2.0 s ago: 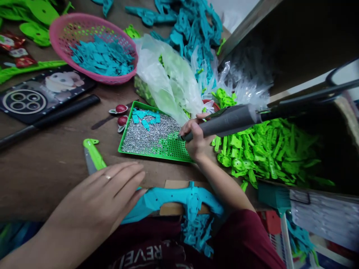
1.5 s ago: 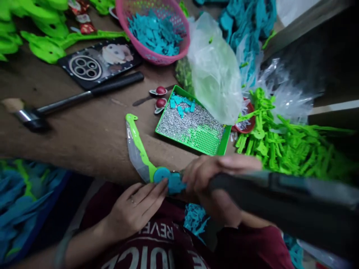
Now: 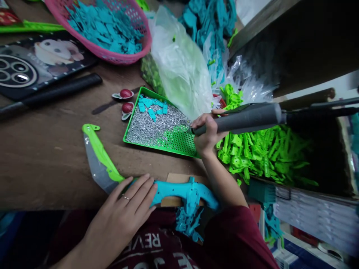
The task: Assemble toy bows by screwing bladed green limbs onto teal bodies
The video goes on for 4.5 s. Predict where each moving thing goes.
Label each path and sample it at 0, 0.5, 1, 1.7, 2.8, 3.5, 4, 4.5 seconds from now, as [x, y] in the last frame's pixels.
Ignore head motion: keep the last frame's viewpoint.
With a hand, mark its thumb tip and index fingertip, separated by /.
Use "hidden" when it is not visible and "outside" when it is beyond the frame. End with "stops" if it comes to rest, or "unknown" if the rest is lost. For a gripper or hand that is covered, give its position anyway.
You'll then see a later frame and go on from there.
grey electric screwdriver: [241, 120] [242, 240] [285, 226] [242, 117] [280, 169] [263, 121] hidden hidden
teal toy bow with green bladed limbs: [190, 194] [164, 195] [170, 192] [183, 190] [183, 193] [183, 193] [183, 187] [179, 188]
left hand: [154, 202]/[158, 185] [156, 200]/[154, 182] [155, 198]/[161, 185] [154, 196]/[156, 180] [153, 194]/[158, 179] [154, 195]/[163, 182] [181, 205]/[185, 187] [180, 203]/[183, 187]
right hand: [207, 115]/[213, 111] [184, 231]/[199, 203] [190, 195]/[188, 181] [207, 113]/[213, 109] [212, 159]/[213, 143] [226, 120]/[234, 114] unknown

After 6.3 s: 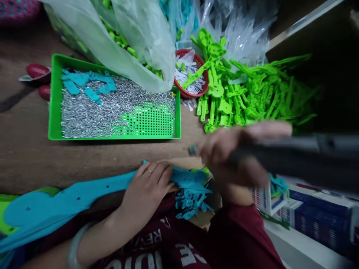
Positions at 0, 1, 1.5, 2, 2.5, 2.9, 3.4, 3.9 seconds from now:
grey electric screwdriver: hidden [218, 64] outside [293, 219] [356, 209] outside [330, 214] [289, 209]
teal toy bow with green bladed limbs: [137, 183] [144, 184] [144, 183] [144, 186] [148, 186] [151, 185] [146, 183] [149, 182]
left hand: [173, 179]/[172, 171] [191, 194]/[191, 174] [188, 188]/[195, 176] [186, 186]/[195, 177] [190, 193]/[195, 178] [188, 191]/[190, 174] [183, 188]/[185, 175] [165, 177]/[156, 162]

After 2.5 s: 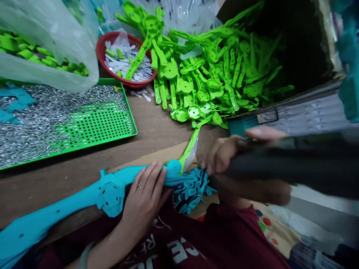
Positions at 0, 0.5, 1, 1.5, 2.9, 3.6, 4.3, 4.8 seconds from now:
grey electric screwdriver: [292, 161] [333, 163] [276, 173] [241, 178] [260, 48] [126, 13] [121, 37] [255, 222]
teal toy bow with green bladed limbs: [110, 194] [108, 192] [108, 191] [113, 188] [87, 211] [86, 210] [84, 212] [83, 212]
left hand: [166, 186]/[167, 170] [161, 186]/[159, 167] [156, 184]/[156, 170] [131, 179]/[120, 166] [161, 180]/[165, 169] [160, 188]/[155, 164] [165, 185]/[165, 169] [159, 182]/[165, 171]

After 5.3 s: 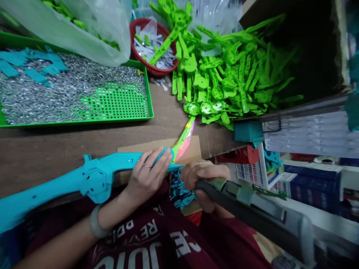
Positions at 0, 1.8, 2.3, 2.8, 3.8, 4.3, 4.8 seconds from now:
grey electric screwdriver: hidden [254, 191] [248, 194] [242, 197] [230, 29] stops
teal toy bow with green bladed limbs: [96, 181] hidden [95, 186] [96, 182] [87, 192] [85, 200] [91, 186]
left hand: [164, 167]/[173, 157] [247, 193]/[277, 170] [164, 174]/[172, 163] [165, 172]/[172, 160] [77, 205]/[63, 166] unknown

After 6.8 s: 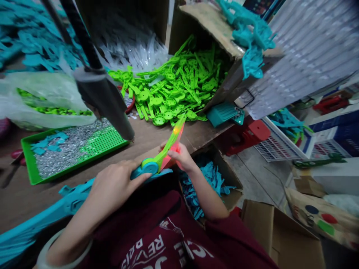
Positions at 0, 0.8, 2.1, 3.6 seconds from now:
teal toy bow with green bladed limbs: [79, 196] [85, 197] [69, 210] [81, 196]
left hand: [148, 172]/[142, 165] [152, 178]/[146, 172] outside [35, 260]/outside
right hand: [167, 152]/[164, 149] [181, 130]/[175, 138] outside/[52, 229] [24, 178]/[40, 174]

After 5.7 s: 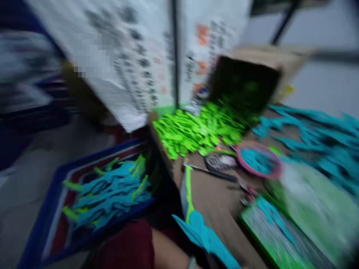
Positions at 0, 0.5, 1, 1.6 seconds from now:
teal toy bow with green bladed limbs: hidden hidden outside [242, 266]

